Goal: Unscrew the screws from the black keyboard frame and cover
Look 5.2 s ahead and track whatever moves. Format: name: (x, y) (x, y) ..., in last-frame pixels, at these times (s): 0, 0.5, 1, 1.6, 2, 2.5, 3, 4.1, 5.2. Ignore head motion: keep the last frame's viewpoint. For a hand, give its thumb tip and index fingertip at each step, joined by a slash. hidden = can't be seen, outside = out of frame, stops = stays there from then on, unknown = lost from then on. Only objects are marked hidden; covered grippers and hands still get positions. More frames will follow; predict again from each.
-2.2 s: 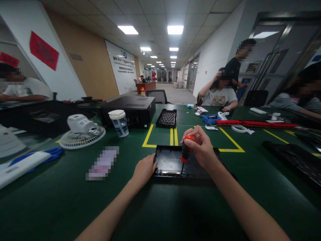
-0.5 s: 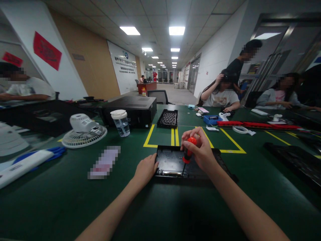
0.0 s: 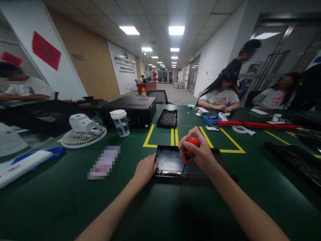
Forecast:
right hand: (184, 143)/(190, 139) (190, 141)/(188, 142) (195, 138)/(190, 140) (194, 140)/(189, 139) (193, 140)/(186, 138) (191, 141)/(188, 139) (192, 140)/(192, 140) (189, 141)/(197, 140) (186, 144)/(188, 135)

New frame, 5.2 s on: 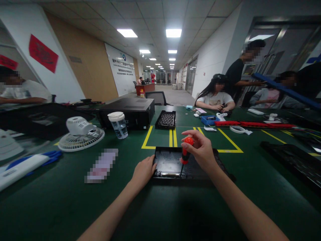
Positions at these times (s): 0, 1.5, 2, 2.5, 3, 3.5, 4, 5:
right hand: (182, 145)/(184, 136) (193, 136)/(186, 141) (191, 138)/(185, 140) (191, 139)/(186, 140) (190, 140)/(186, 140) (190, 141)/(187, 140) (190, 141)/(188, 141) (187, 144)/(191, 143)

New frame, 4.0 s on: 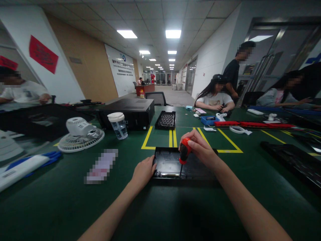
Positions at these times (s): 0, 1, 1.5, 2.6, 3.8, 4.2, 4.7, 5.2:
right hand: (189, 142)/(187, 142) (186, 144)/(190, 143) (187, 147)/(183, 139) (187, 146)/(185, 143) (185, 144)/(191, 144) (184, 143)/(193, 143) (184, 143)/(194, 145) (185, 141)/(191, 141)

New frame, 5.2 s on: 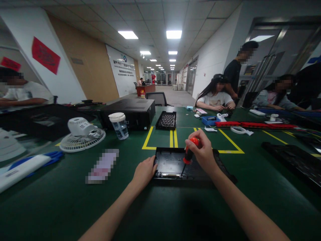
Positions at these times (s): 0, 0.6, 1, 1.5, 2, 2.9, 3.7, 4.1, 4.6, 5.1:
right hand: (186, 141)/(192, 141) (189, 143)/(191, 144) (196, 139)/(190, 146) (196, 139)/(192, 142) (195, 138)/(193, 142) (194, 139)/(195, 141) (192, 139)/(195, 142) (190, 140)/(195, 143) (189, 141)/(196, 143) (188, 142)/(195, 141)

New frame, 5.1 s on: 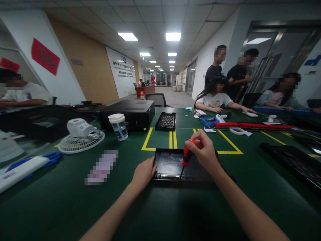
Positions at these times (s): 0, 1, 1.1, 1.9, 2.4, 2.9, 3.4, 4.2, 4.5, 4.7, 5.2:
right hand: (186, 143)/(194, 142) (190, 138)/(196, 139) (191, 139)/(195, 139) (196, 139)/(190, 141) (193, 140)/(188, 138) (191, 143)/(185, 142) (189, 145)/(185, 141) (189, 144)/(190, 142) (188, 144)/(191, 143) (188, 144)/(191, 143) (187, 144)/(193, 144)

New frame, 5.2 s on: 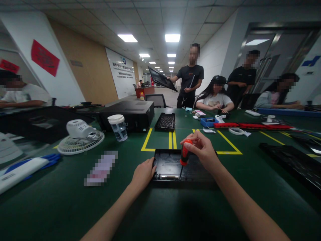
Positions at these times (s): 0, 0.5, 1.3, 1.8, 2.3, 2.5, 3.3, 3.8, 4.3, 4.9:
right hand: (186, 144)/(192, 144) (185, 143)/(192, 145) (186, 142)/(195, 143) (186, 142)/(194, 140) (188, 142)/(188, 142) (193, 143)/(187, 142) (189, 140)/(187, 140) (187, 144)/(182, 141) (187, 143)/(182, 141) (186, 142)/(182, 139)

